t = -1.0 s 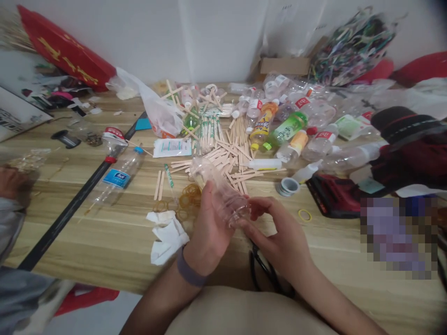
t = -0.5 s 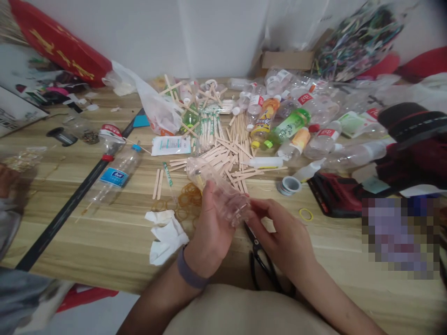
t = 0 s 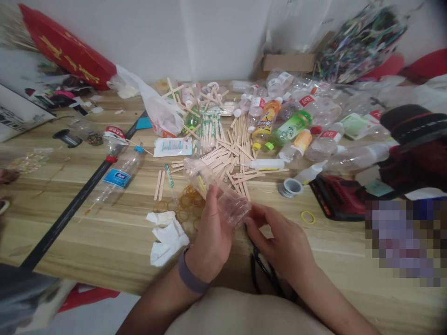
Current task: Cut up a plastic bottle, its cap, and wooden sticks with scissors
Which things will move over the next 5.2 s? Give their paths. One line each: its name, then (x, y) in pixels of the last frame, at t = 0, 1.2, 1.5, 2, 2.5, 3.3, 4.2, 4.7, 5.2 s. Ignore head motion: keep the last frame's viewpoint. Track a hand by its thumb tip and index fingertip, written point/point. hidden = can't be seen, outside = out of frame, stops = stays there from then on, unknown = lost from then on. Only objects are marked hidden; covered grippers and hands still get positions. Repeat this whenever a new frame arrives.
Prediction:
clear plastic bottle without label: (217, 193) (203, 189) (211, 196) (216, 199) (215, 199) (218, 201) (216, 200) (219, 201) (223, 204)
black scissors: (265, 268) (274, 254) (289, 249) (277, 245) (276, 249) (282, 258) (279, 243) (280, 240) (280, 254)
left hand: (212, 184)/(234, 192) (191, 183)/(205, 186) (197, 185)/(215, 186) (204, 186)/(223, 191) (203, 184)/(224, 193) (204, 189)/(221, 191) (208, 186)/(226, 194) (207, 190)/(227, 194) (211, 192)/(233, 195)
right hand: (253, 217)/(245, 208) (284, 259)/(269, 238) (276, 258)/(274, 225) (275, 250)/(265, 228) (272, 254)/(262, 231) (271, 256)/(261, 239) (280, 245)/(269, 227) (282, 244)/(271, 228) (270, 255)/(263, 239)

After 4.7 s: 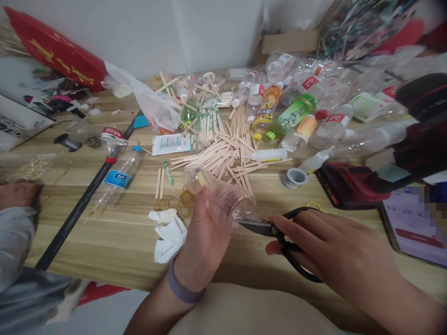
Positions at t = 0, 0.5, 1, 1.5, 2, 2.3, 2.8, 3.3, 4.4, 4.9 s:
clear plastic bottle without label: (219, 196) (223, 199) (219, 198) (216, 194) (215, 194) (223, 195) (173, 186) (170, 206) (207, 196) (242, 204)
black scissors: (283, 235) (283, 251) (287, 244) (285, 230) (288, 224) (299, 240) (322, 233) (337, 229) stops
left hand: (206, 186)/(226, 189) (210, 188)/(233, 190) (206, 186)/(227, 188) (204, 184)/(221, 180) (211, 185)/(224, 178) (213, 185)/(230, 183) (174, 184)/(182, 187) (171, 202)/(180, 203) (217, 201)/(209, 194) (247, 214)/(238, 201)
right hand: (285, 239)/(274, 222) (273, 251)/(265, 234) (272, 254)/(272, 223) (279, 239)/(276, 212) (286, 226)/(280, 211) (278, 231)/(271, 225) unknown

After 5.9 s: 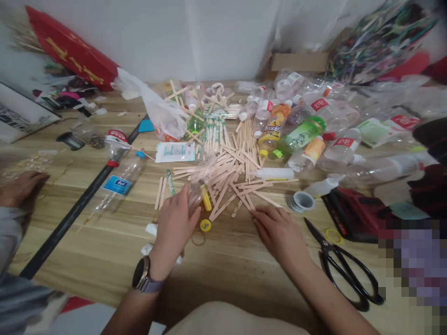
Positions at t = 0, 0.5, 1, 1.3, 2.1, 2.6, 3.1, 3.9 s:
flat wooden popsicle stick: (242, 198) (242, 206) (244, 206) (250, 216) (275, 217) (263, 218) (256, 236) (242, 247)
thin wooden skewer: hidden hidden (235, 211) (235, 211) (239, 223) (235, 221) stops
left hand: (196, 206)/(188, 186) (206, 231)/(214, 225) (215, 227)/(222, 218) (222, 226)/(227, 210) (248, 229)/(250, 221) (270, 241)/(264, 217) (238, 231)/(238, 231) (228, 248)/(234, 243)
right hand: (256, 218)/(250, 212) (262, 217)/(261, 219) (265, 214)/(264, 218) (270, 220)/(267, 226) (284, 223)/(286, 234) (278, 230)/(277, 238) (280, 237)/(276, 242) (255, 255)/(251, 261)

